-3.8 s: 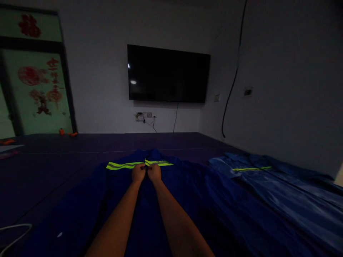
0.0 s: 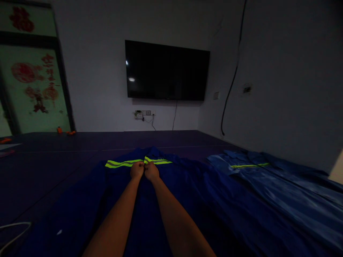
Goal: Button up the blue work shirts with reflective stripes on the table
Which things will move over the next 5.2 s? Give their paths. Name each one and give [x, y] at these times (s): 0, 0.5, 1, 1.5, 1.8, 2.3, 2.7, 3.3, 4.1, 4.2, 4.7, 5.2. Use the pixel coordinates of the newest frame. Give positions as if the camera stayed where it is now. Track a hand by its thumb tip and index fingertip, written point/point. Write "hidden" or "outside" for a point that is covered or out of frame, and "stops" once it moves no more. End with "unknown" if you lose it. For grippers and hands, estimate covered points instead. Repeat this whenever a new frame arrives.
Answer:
dark blue work shirt with reflective stripes: [145, 200] [145, 199] [145, 199] [146, 200] [145, 201] [144, 207] stops
left hand: [142, 165]/[145, 164] [142, 165]/[144, 164] [142, 164]/[145, 163] [142, 163]/[144, 161] [143, 168]/[144, 167] [141, 182]/[142, 184] [140, 181]/[144, 181] [140, 180]/[143, 182] [143, 185]/[143, 187] [144, 185]/[142, 188] [142, 185]/[144, 186] [142, 185]/[145, 183]
right hand: [146, 170]/[143, 170] [148, 170]/[144, 171] [147, 169]/[143, 169] [148, 169]/[142, 168] [149, 173]/[144, 173] [144, 184]/[143, 182] [144, 184]/[142, 183] [144, 182]/[143, 184] [146, 182]/[144, 184] [147, 181]/[144, 184] [148, 182]/[142, 174] [148, 183]/[143, 183]

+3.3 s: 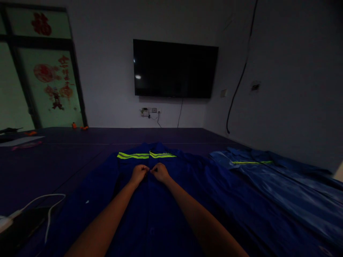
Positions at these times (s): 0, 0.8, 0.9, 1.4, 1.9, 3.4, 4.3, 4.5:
dark blue work shirt with reflective stripes: [151, 191] [151, 192] [151, 192] [152, 192] [151, 192] [153, 197] [154, 204] [154, 203]
left hand: [148, 169]/[150, 171] [150, 173]/[150, 175] [151, 173]/[150, 176] [150, 173]/[151, 174] [149, 173]/[152, 172] [154, 175]/[147, 185] [149, 188]/[151, 193] [149, 190]/[151, 194]
right hand: [151, 171]/[150, 173] [153, 171]/[151, 173] [153, 171]/[151, 173] [155, 171]/[149, 164] [154, 172]/[150, 172] [157, 172]/[154, 169] [153, 194]/[152, 193] [154, 192]/[152, 193]

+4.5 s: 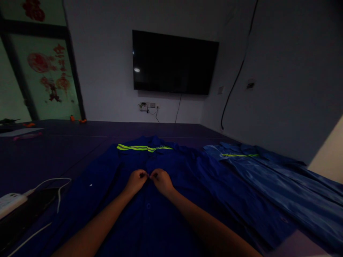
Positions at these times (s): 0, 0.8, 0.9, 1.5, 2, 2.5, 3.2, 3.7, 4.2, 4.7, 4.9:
dark blue work shirt with reflective stripes: [151, 186] [150, 185] [150, 185] [150, 186] [150, 186] [151, 186] [151, 186] [150, 190] [148, 194] stops
left hand: [147, 175]/[148, 178] [148, 181]/[149, 179] [148, 181]/[149, 179] [150, 180]/[150, 178] [150, 179]/[152, 179] [149, 179]/[151, 180] [150, 177]/[149, 178] [154, 204]/[144, 206] [149, 204]/[143, 210] [149, 207]/[142, 210] [150, 206]/[142, 208]
right hand: [151, 177]/[150, 178] [153, 177]/[151, 178] [153, 176]/[151, 177] [155, 176]/[147, 170] [154, 176]/[150, 176] [155, 178]/[151, 178] [156, 174]/[152, 173] [155, 181]/[153, 183] [149, 211]/[151, 211] stops

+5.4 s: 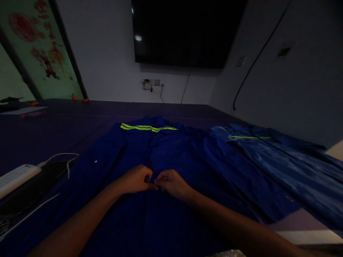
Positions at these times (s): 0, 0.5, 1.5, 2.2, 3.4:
left hand: [158, 191]/[147, 187] [156, 189]/[149, 187] [153, 188]/[147, 191] [150, 188]/[149, 192] [154, 223]/[143, 219]
right hand: [155, 181]/[156, 188] [158, 182]/[153, 179] [161, 185]/[157, 186] [162, 187]/[160, 191] [156, 216]/[158, 215]

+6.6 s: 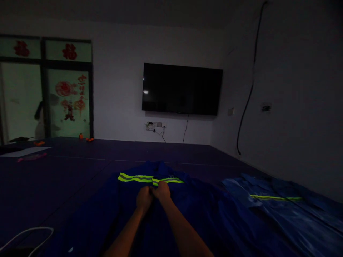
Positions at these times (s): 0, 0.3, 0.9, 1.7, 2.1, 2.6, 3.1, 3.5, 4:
right hand: [153, 188]/[157, 186] [159, 185]/[158, 187] [159, 183]/[158, 186] [160, 184]/[157, 182] [158, 183]/[155, 182] [156, 184]/[153, 183] [159, 182]/[156, 180] [156, 183]/[153, 182] [155, 182]/[152, 184]

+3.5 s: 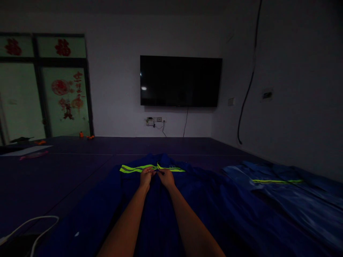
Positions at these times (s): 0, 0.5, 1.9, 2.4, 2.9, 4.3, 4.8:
left hand: [153, 172]/[153, 167] [153, 172]/[154, 166] [153, 172]/[154, 168] [154, 172]/[155, 170] [154, 173]/[156, 174] stops

